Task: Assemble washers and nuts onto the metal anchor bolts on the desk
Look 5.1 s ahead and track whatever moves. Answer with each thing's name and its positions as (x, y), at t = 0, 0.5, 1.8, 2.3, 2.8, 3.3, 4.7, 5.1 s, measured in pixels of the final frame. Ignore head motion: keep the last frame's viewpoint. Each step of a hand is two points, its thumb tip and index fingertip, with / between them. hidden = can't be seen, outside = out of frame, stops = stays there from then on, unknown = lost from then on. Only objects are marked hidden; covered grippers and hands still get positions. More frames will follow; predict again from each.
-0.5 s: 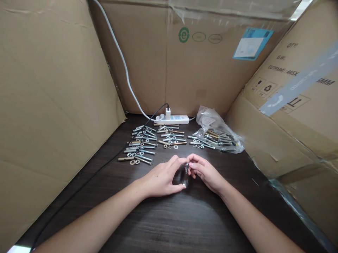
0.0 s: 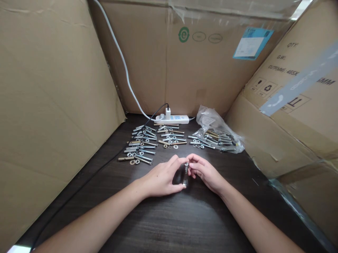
silver anchor bolt with sleeve and nut: (186, 175) (186, 175) (186, 176) (187, 180) (188, 180) (183, 168) (227, 136) (224, 137)
left hand: (183, 187)/(190, 164) (183, 188)/(190, 164) (183, 188)/(191, 163) (184, 192)/(192, 166) (184, 194)/(191, 166) (183, 181)/(185, 156) (177, 170)/(182, 162) (177, 170)/(182, 162)
right hand: (189, 164)/(187, 165) (188, 164)/(187, 165) (188, 165)/(186, 168) (187, 168)/(189, 171) (189, 167)/(187, 172) (183, 171)/(183, 175) (232, 138)/(230, 136) (230, 139)/(227, 138)

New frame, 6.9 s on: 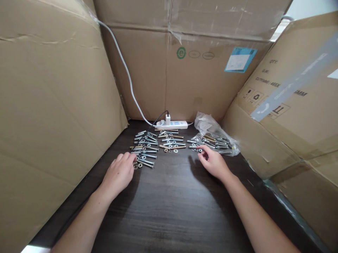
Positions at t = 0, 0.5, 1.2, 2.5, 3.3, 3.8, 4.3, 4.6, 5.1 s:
brass-colored anchor sleeve: hidden hidden (186, 166) (180, 160) (177, 162) (181, 162) (182, 165) (175, 157) (171, 153)
bare silver bolt: (145, 164) (145, 164) hidden (188, 157) (185, 163) (187, 165) hidden hidden hidden
left hand: (131, 165)/(136, 163) (136, 167)/(141, 164) (176, 170)/(178, 169) (182, 162)/(182, 160) (186, 163)/(184, 164) (188, 166)/(189, 164) (191, 165)/(195, 159) (183, 157)/(184, 161) (178, 153)/(176, 161)
right hand: (200, 155)/(197, 150) (195, 160)/(190, 155) (188, 169)/(185, 167) (194, 159)/(187, 158) (185, 167)/(180, 153) (188, 169)/(182, 151) (188, 168)/(182, 149) (195, 165)/(185, 149) (182, 168)/(180, 167)

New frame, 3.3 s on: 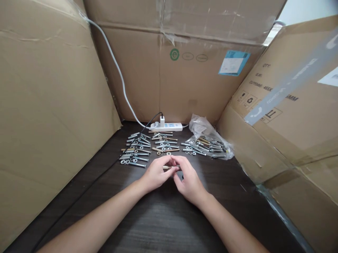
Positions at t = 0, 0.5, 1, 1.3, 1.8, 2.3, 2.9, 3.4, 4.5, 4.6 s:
brass-colored anchor sleeve: (168, 167) (171, 167) (173, 170) (166, 161) (162, 157) (165, 159) stops
left hand: (177, 168)/(175, 169) (179, 171)/(180, 169) (181, 170)/(186, 163) (174, 161)/(176, 166) (169, 157)/(167, 165) (171, 160)/(169, 168) stops
right hand: (176, 172)/(171, 158) (179, 175)/(173, 155) (180, 173)/(173, 154) (187, 170)/(177, 153) (174, 172)/(172, 171) (176, 176)/(175, 174) (171, 173)/(169, 169) (171, 174)/(167, 166) stops

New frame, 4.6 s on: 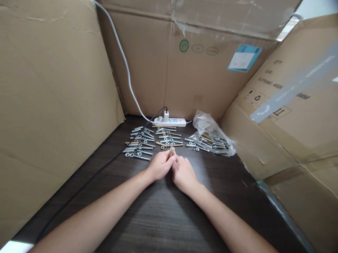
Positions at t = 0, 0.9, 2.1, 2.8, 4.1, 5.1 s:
brass-colored anchor sleeve: (171, 153) (171, 152) (167, 151) (168, 153) (168, 152) (177, 160)
brass-colored flat washer: hidden hidden hidden (154, 189) hidden (181, 158)
left hand: (176, 155)/(174, 162) (176, 155)/(174, 162) (174, 152)/(170, 160) (174, 152)/(170, 161) (173, 153)/(170, 161) (180, 164)/(180, 166)
right hand: (173, 167)/(170, 161) (174, 167)/(171, 161) (184, 168)/(179, 167) (180, 171)/(176, 170) (178, 240)/(177, 241) (185, 163)/(182, 158)

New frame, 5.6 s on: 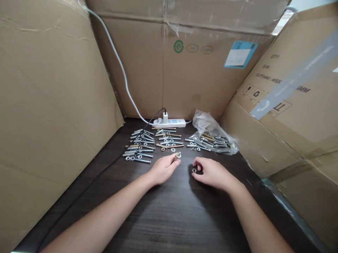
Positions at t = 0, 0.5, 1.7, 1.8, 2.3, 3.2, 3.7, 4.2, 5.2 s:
brass-colored anchor sleeve: (175, 158) (179, 163) (175, 171) (175, 171) (176, 170) (177, 171) (177, 171) (178, 171) (179, 174)
brass-colored flat washer: (178, 155) (182, 160) (177, 170) (177, 170) (178, 169) (178, 170) (179, 169) (179, 170) (182, 174)
silver hex nut: (194, 171) (189, 161) (179, 171) (179, 171) (180, 169) (181, 170) (181, 168) (182, 169) (183, 172)
left hand: (180, 160)/(175, 167) (182, 165)/(180, 170) (178, 172)/(175, 176) (178, 172)/(172, 175) (180, 172)/(173, 175) (179, 173)/(173, 176) (180, 174)/(173, 176) (180, 173)/(172, 178) (181, 176)/(173, 180)
right hand: (197, 172)/(196, 169) (193, 164)/(189, 160) (181, 174)/(177, 170) (181, 174)/(177, 169) (181, 173)/(180, 168) (184, 174)/(180, 169) (183, 174)/(182, 167) (183, 172)/(186, 174) (185, 174)/(189, 177)

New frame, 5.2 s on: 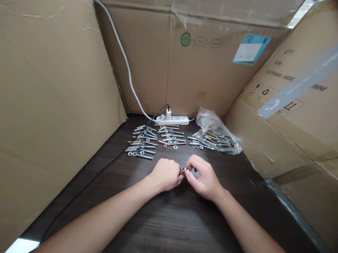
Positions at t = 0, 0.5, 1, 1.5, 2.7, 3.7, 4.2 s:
brass-colored anchor sleeve: (181, 171) (181, 171) (182, 171) (183, 171) (181, 171) (183, 170) (185, 164)
brass-colored flat washer: (183, 171) (183, 170) (185, 169) (186, 169) hidden (186, 168) (188, 161)
silver hex nut: (186, 169) (186, 169) (188, 168) (189, 168) hidden (188, 166) (189, 160)
left hand: (183, 174)/(175, 177) (183, 173)/(175, 177) (185, 173)/(175, 177) (185, 172)/(175, 176) (184, 173)/(174, 177) (184, 170)/(175, 177) (185, 172)/(188, 172)
right hand: (188, 171)/(191, 174) (188, 171)/(192, 174) (188, 168)/(193, 173) (192, 164)/(193, 169) (187, 168)/(195, 176) (190, 168)/(189, 170) (183, 167)/(186, 169)

